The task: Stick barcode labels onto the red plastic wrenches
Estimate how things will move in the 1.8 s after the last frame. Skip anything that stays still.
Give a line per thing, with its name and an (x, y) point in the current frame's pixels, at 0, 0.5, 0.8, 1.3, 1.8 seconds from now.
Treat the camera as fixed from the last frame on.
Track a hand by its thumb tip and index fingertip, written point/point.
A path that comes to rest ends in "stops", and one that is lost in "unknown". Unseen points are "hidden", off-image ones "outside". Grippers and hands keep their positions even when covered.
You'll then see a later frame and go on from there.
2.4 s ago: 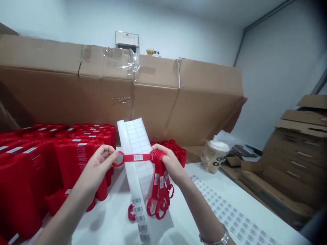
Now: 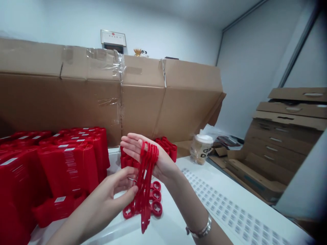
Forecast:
bunch of red plastic wrenches: (145, 180) (140, 182) (138, 178) (139, 179) (137, 174)
left hand: (143, 182)/(142, 172) (145, 186)/(148, 181) (139, 189)/(144, 179) (144, 179)/(143, 169) (141, 180)/(138, 170)
right hand: (139, 140)/(130, 135) (137, 144)/(133, 141) (137, 146)/(134, 143) (138, 147)/(137, 144) (144, 153)/(144, 151)

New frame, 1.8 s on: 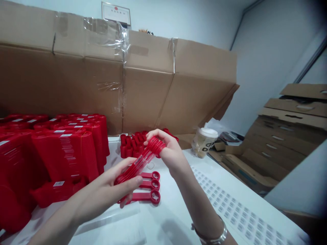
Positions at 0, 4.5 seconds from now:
bunch of red plastic wrenches: (139, 165) (181, 189)

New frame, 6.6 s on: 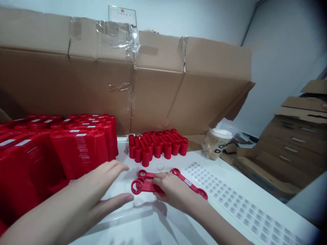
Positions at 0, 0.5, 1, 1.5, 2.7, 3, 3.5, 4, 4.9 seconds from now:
white barcode label sheet: (120, 228) (120, 228) (120, 228) (131, 233) (159, 130) (155, 133) (165, 148) (168, 133) (158, 156)
bunch of red plastic wrenches: (149, 186) (128, 163) (136, 158) (134, 166) (130, 154) (127, 156) (142, 138) (145, 135) (139, 143)
small barcode label: hidden hidden hidden hidden hidden hidden (150, 151) (150, 145) (136, 144)
left hand: (125, 189)/(130, 170) (122, 176)/(121, 174) (70, 220)/(78, 210) (79, 233)/(71, 239) (144, 145)/(145, 148) (139, 145)/(140, 144) (146, 144)/(148, 150) (153, 153)/(144, 148) (132, 139)/(128, 145)
right hand: (156, 192)/(154, 190) (140, 170)/(134, 154) (153, 158)/(156, 161) (165, 163)/(165, 166) (173, 140)/(170, 130) (164, 142)/(155, 136) (171, 127)/(164, 130) (169, 130)/(172, 136) (164, 131)/(158, 131)

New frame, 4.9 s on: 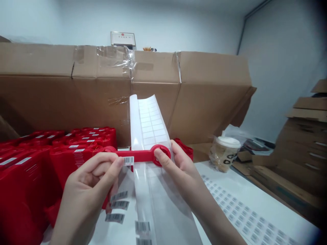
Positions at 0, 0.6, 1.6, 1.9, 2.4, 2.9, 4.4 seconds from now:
white barcode label sheet: (153, 174) (151, 175) (150, 175) (149, 171) (155, 173) (146, 167) (148, 172)
bunch of red plastic wrenches: (137, 157) (137, 160) (136, 160) (134, 160) (137, 150) (129, 162) (143, 167)
small barcode label: (128, 161) (131, 161) (131, 161) (131, 161) (137, 150) (124, 164) (153, 194)
small barcode label: (120, 196) hidden hidden hidden (107, 162) hidden hidden
small barcode label: (120, 205) (120, 202) (123, 199) (107, 177) (81, 140) hidden hidden
small barcode label: (115, 218) (118, 209) (119, 209) (117, 202) (99, 195) hidden hidden
left hand: (123, 156)/(120, 162) (128, 158)/(123, 165) (130, 157)/(125, 167) (131, 156)/(115, 173) (77, 155)/(66, 165) (132, 158)/(97, 138) (120, 152)/(121, 159)
right hand: (157, 147)/(152, 145) (155, 150)/(152, 155) (153, 152)/(150, 155) (148, 154)/(149, 155) (158, 143)/(155, 149) (149, 155)/(149, 159) (167, 163)/(171, 170)

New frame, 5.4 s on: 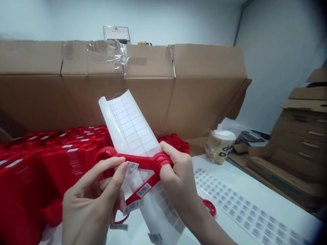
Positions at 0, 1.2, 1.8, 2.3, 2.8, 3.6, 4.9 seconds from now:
white barcode label sheet: (142, 167) (146, 180) (151, 185) (154, 185) (149, 176) (147, 174) (150, 169)
bunch of red plastic wrenches: (135, 163) (134, 163) (134, 174) (139, 172) (136, 167) (132, 163) (139, 159)
small barcode label: (144, 190) (136, 185) (137, 189) (141, 177) (140, 179) (151, 194) (147, 181)
small barcode label: (132, 167) (115, 155) (110, 149) (105, 144) (102, 143) (98, 141) (96, 175)
small barcode label: (131, 207) (114, 184) (125, 178) (108, 167) hidden hidden (89, 199)
small barcode label: (119, 226) (121, 192) (117, 196) (112, 199) hidden hidden (73, 226)
left hand: (130, 165)/(118, 157) (107, 150)/(108, 150) (133, 190)/(127, 154) (114, 195)/(99, 143) unknown
right hand: (163, 161)/(166, 168) (156, 164)/(154, 164) (158, 164)/(158, 166) (161, 162)/(161, 163) (162, 158)/(162, 161) (156, 158)/(157, 162) (163, 153)/(167, 158)

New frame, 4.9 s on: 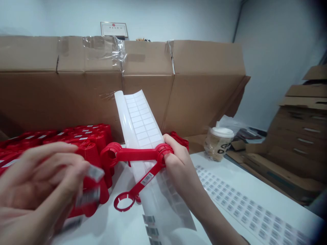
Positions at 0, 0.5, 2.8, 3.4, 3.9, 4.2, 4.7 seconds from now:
white barcode label sheet: (150, 167) (149, 169) (143, 179) (142, 178) (142, 174) (142, 171) (153, 167)
bunch of red plastic wrenches: (139, 157) (137, 161) (136, 173) (136, 171) (136, 171) (137, 171) (142, 159)
small barcode label: (147, 179) (146, 184) (141, 200) (141, 197) (140, 197) (141, 195) (152, 179)
small barcode label: (95, 173) (125, 180) (129, 173) (130, 172) (131, 172) (132, 171) (142, 158)
small barcode label: (88, 197) (103, 233) hidden hidden hidden hidden hidden
small barcode label: (72, 225) (86, 243) (106, 219) (109, 216) (109, 214) (110, 211) (91, 203)
left hand: (88, 156)/(79, 146) (122, 175)/(113, 164) (130, 168)/(121, 172) (131, 168)/(123, 172) (132, 167)/(124, 177) (133, 163)/(119, 175) (107, 153)/(99, 158)
right hand: (163, 151)/(166, 155) (161, 153)/(165, 158) (155, 163)/(154, 167) (156, 162)/(156, 167) (155, 163)/(155, 165) (156, 163)/(157, 165) (164, 150)/(168, 154)

